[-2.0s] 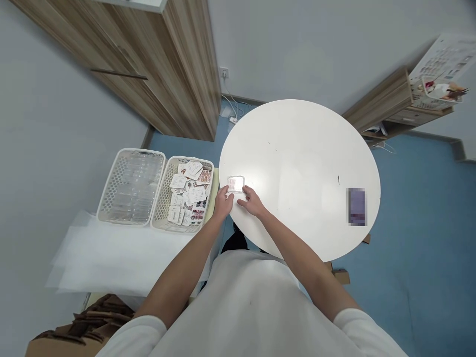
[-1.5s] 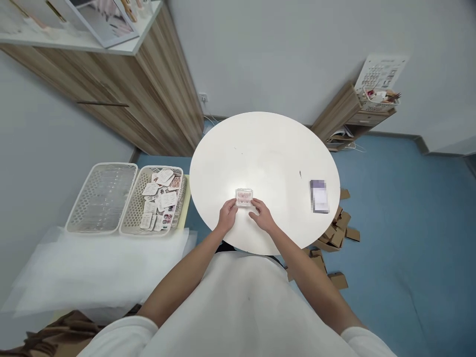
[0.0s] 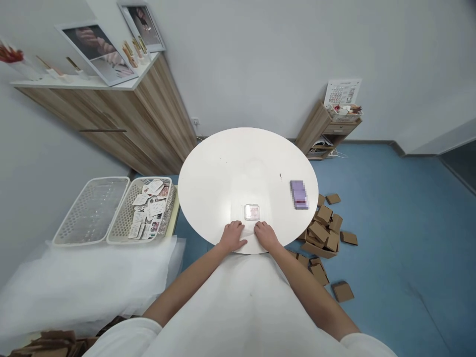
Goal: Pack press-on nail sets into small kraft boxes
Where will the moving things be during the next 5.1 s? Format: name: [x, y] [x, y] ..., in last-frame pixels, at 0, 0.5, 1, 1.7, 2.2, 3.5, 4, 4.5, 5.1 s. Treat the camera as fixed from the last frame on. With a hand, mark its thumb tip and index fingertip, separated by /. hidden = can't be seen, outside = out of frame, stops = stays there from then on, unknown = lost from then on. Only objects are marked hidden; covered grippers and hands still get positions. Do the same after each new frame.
white foam wrapping sheet: [248, 201] [249, 204] [249, 200] [249, 200] [250, 202] [246, 204] [245, 206] [248, 206] [246, 217]
left hand: [246, 241]/[246, 230] [237, 232]/[242, 232] [233, 222]/[235, 224] [239, 223]/[250, 217] [247, 232]/[249, 221] [236, 212]/[234, 217] [234, 213]/[229, 217] [244, 225]/[247, 212] [243, 236]/[243, 231]
right hand: [258, 232]/[255, 234] [262, 243]/[261, 233] [266, 219]/[265, 223] [262, 224]/[254, 223] [254, 232]/[253, 224] [257, 212]/[255, 211] [262, 210]/[262, 204] [254, 225]/[250, 216] [252, 238]/[251, 233]

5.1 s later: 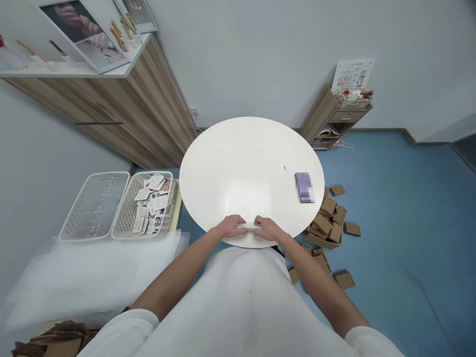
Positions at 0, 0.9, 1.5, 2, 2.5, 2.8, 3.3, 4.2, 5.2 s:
white foam wrapping sheet: [249, 210] [250, 208] [257, 214] [251, 212] [250, 213] [250, 213] [246, 209] [237, 208] [243, 207]
left hand: [247, 231]/[247, 226] [235, 214]/[228, 217] [240, 219]/[243, 211] [252, 234]/[257, 218] [251, 237]/[257, 219] [251, 238]/[257, 218] [249, 230]/[252, 212] [233, 221]/[227, 217] [245, 217]/[244, 227]
right hand: [256, 233]/[255, 227] [264, 212]/[263, 211] [274, 216]/[279, 209] [265, 213]/[275, 207] [263, 212]/[267, 212] [266, 214]/[267, 214] [256, 215]/[254, 215] [248, 230]/[245, 211] [243, 225]/[245, 214]

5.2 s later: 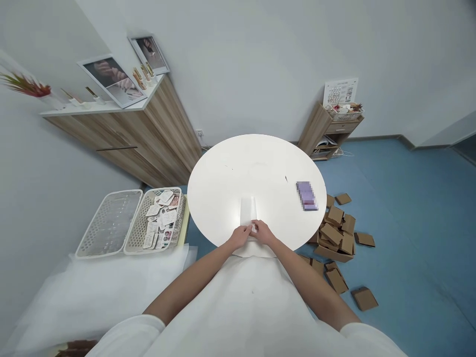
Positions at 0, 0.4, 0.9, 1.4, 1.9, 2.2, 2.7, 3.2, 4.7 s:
white foam wrapping sheet: [248, 217] [247, 216] [250, 224] [250, 222] [250, 219] [249, 219] [249, 218] [241, 215] [202, 201]
left hand: [250, 226]/[250, 237] [251, 236]/[252, 224] [251, 238]/[252, 224] [248, 229]/[244, 222] [246, 222]/[241, 219] [247, 223]/[241, 215] [252, 230]/[250, 221] [238, 222]/[234, 215] [210, 224]/[210, 219]
right hand: [249, 235]/[250, 224] [252, 237]/[254, 218] [258, 249]/[250, 232] [254, 221]/[256, 229] [257, 228]/[258, 214] [261, 238]/[254, 222] [259, 237]/[253, 222] [244, 230]/[246, 218] [224, 221]/[222, 214]

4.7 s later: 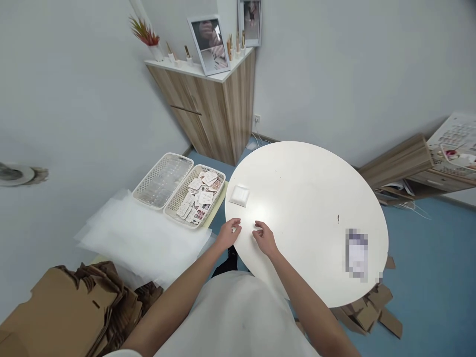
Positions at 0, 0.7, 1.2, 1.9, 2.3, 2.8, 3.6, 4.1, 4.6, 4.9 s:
small kraft cardboard box: [48, 315] [48, 315] [50, 337] [49, 334] [22, 352] [96, 318] [250, 243] [284, 244] [287, 233] [288, 234]
left hand: [241, 228]/[241, 221] [186, 284]/[190, 269] outside outside outside outside [220, 283]/[223, 276] [261, 250]/[263, 243] [259, 229]/[256, 218] [266, 261]/[268, 245]
right hand: [255, 233]/[255, 223] [213, 263]/[212, 258] [106, 306]/[117, 290] [46, 347]/[67, 320] outside/[55, 313] [123, 313]/[130, 296] [285, 265]/[279, 254] [305, 276]/[300, 273] [312, 273]/[316, 266] [317, 280]/[327, 275]

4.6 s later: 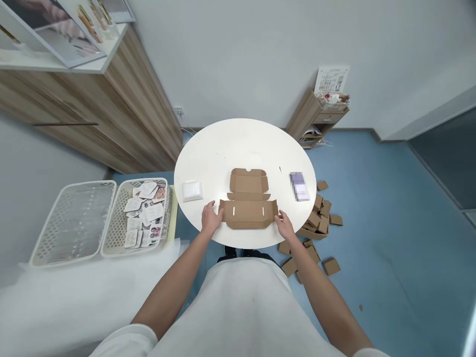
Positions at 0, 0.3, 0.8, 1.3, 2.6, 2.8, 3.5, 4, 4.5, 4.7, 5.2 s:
small kraft cardboard box: [248, 201] [247, 202] [249, 201] [253, 191] [247, 207] [244, 207] [243, 209] stops
left hand: [223, 211]/[217, 204] [240, 232]/[237, 219] [237, 229]/[241, 227] [248, 221]/[244, 199] [229, 231]/[221, 210] [220, 230]/[207, 214] [231, 223]/[225, 214] [226, 225]/[224, 224] [231, 228]/[219, 213] [232, 243]/[224, 210] [231, 241]/[228, 209]
right hand: [276, 218]/[278, 212] [282, 221]/[287, 214] [271, 191]/[273, 189] [268, 182]/[266, 179] [260, 229]/[258, 207] [258, 229]/[255, 208] [254, 233]/[253, 208] [254, 241]/[252, 209] [254, 239]/[252, 208] [254, 238]/[252, 208] [255, 231]/[259, 205]

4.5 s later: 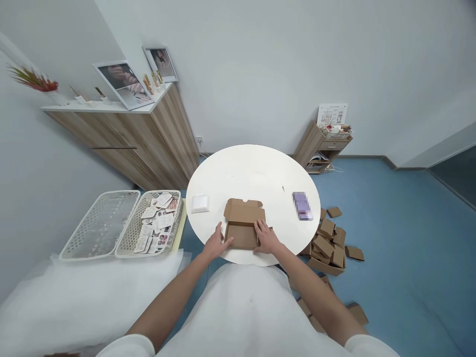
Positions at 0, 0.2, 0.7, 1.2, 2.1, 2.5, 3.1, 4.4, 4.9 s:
small kraft cardboard box: [244, 224] [244, 224] [244, 224] [246, 222] [248, 223] [255, 217] [258, 211] [263, 202] [263, 202]
left hand: [232, 240]/[222, 224] [231, 254]/[227, 221] [231, 253]/[231, 221] [236, 253]/[233, 221] [241, 255]/[236, 221] [246, 248]/[243, 216] [250, 236]/[242, 221] [249, 230]/[240, 219] [205, 225]/[199, 218]
right hand: [254, 254]/[254, 222] [254, 253]/[254, 222] [256, 245]/[261, 219] [270, 230]/[265, 230] [265, 237]/[265, 236] [268, 235]/[270, 233] [271, 230]/[272, 225] [276, 233]/[278, 229] [235, 237]/[234, 236]

